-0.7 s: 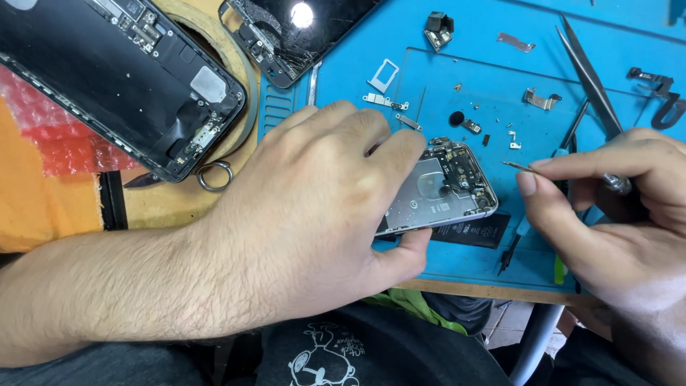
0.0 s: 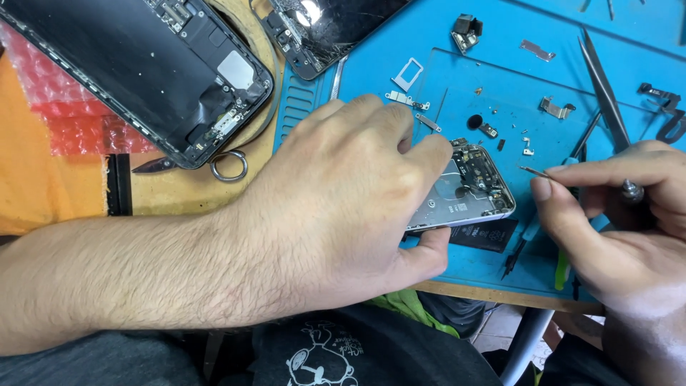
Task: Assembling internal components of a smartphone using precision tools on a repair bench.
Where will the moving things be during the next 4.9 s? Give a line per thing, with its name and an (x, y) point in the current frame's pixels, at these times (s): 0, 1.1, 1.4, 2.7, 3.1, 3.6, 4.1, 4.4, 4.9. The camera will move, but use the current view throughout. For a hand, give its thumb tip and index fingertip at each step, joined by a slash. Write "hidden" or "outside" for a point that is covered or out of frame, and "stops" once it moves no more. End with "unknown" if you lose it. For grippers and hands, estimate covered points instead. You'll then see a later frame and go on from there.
black precision screwdriver: (637, 200) (631, 191) (631, 176) (630, 171) (626, 173) (623, 175) (615, 181) (605, 190) (557, 172)
thin small metal bracket strip: (536, 172) (536, 171) (537, 169) (534, 170) (530, 171) (525, 174) (519, 176) (510, 181) (508, 178)
left hand: (442, 232)/(408, 182) (433, 227)/(393, 200) (441, 232)/(397, 197) (433, 242)/(398, 196) (428, 242)/(399, 195) (422, 241)/(403, 191) (398, 200)/(402, 198) (400, 202)/(404, 200) (423, 237)/(412, 190)
right hand: (539, 178)/(557, 170) (545, 179)/(560, 172) (550, 175)/(563, 172) (553, 171)/(561, 174) (548, 174)/(557, 174) (541, 178)/(552, 174) (535, 176)/(547, 175) (523, 175)/(534, 176) (499, 153)/(502, 165)

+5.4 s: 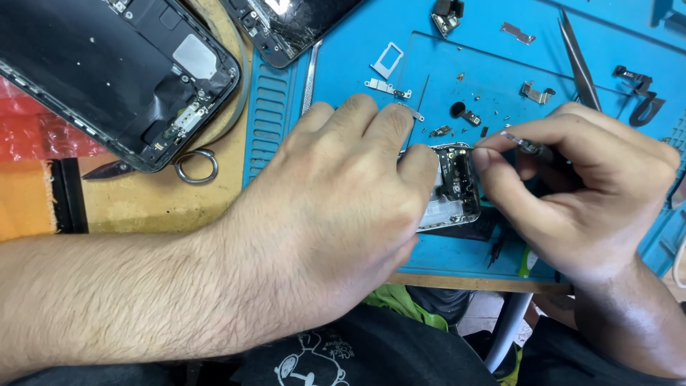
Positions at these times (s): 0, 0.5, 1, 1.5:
black precision screwdriver: (544, 155) (574, 154) (567, 147) (483, 160)
right hand: (481, 134)/(493, 149) (501, 147)/(510, 155) (528, 162)/(585, 106) (489, 150)/(494, 157)

